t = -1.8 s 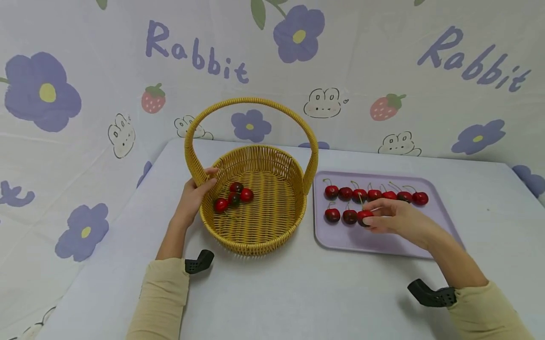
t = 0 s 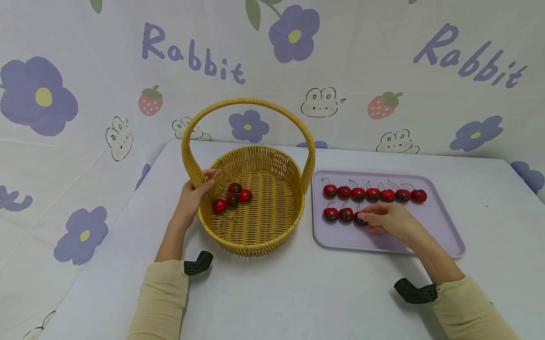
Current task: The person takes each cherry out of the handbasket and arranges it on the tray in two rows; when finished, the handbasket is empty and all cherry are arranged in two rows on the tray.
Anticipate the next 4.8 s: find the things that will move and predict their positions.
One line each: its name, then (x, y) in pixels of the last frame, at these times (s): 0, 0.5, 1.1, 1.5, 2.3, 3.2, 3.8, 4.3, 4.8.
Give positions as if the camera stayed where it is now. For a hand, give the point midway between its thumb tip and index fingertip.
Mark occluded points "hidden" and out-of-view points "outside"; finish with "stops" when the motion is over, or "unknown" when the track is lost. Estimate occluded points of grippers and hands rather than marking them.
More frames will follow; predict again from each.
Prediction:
right hand: (356, 209) (359, 209) (368, 196) (347, 198) (299, 189) (261, 178) (258, 179) (255, 181) (249, 185)

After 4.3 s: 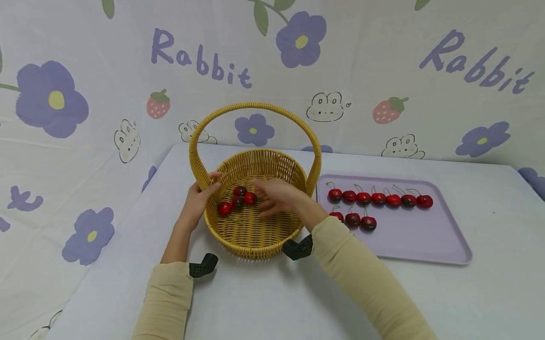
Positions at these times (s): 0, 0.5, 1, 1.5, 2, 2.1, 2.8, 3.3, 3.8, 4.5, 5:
red cherry: (250, 198) (247, 200) (236, 213) (232, 227) (228, 233) (227, 233) (232, 225) (249, 214) (279, 213) (325, 218) (356, 216)
red cherry: (225, 209) (225, 209) (223, 224) (234, 238) (245, 243) stops
dark red cherry: (238, 203) (234, 204) (223, 211) stops
right hand: (260, 184) (254, 188) (247, 200) (241, 215) (235, 227) (234, 228) (239, 220) (255, 209) (283, 207) (325, 211) (354, 209)

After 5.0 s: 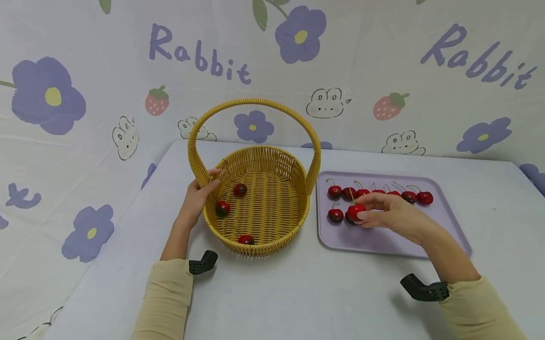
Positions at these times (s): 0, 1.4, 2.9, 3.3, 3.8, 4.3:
red cherry: (356, 213) (384, 222) stops
right hand: (353, 206) (377, 214) (387, 199) (353, 195) (299, 180) (254, 172)

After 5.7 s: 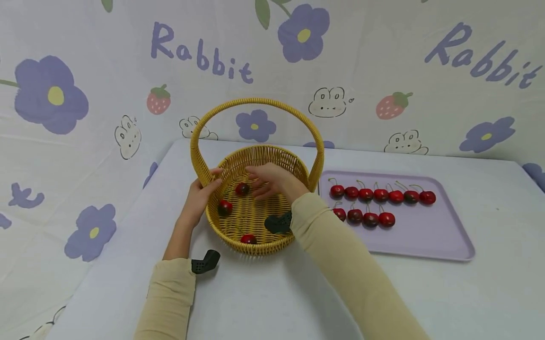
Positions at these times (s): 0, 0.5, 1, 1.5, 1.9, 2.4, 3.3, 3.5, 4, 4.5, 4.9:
dark red cherry: (243, 190) (238, 191) (236, 195) (237, 197) (248, 191) (262, 180) (259, 189) (263, 193) (283, 202) (308, 209) (337, 212)
right hand: (254, 173) (247, 180) (243, 185) (240, 192) (250, 189) (263, 182) (262, 185) (267, 190) (285, 198) (308, 205) (335, 206)

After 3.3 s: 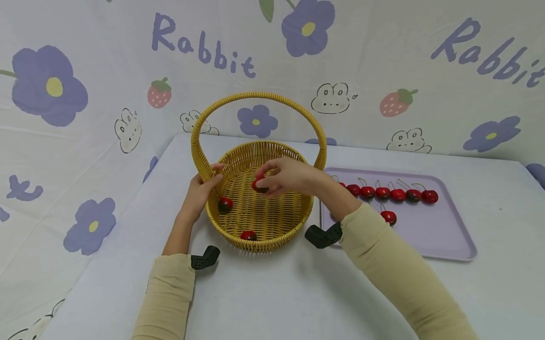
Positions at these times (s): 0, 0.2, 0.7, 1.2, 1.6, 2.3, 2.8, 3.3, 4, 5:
dark red cherry: (260, 185) (265, 190) (284, 199) (310, 207) (339, 210) (382, 218) (400, 219) (410, 220) (406, 219) (405, 217)
right hand: (264, 182) (268, 186) (287, 195) (310, 202) (337, 204) (377, 210) (393, 212) (401, 212) (395, 210) (395, 209)

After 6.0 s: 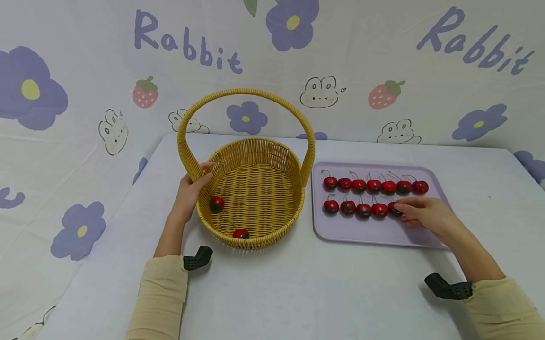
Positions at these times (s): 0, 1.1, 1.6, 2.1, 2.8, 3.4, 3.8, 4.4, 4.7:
right hand: (388, 201) (399, 191) (385, 183) (346, 182) (291, 185) (261, 189) (248, 200) (239, 218) (238, 224)

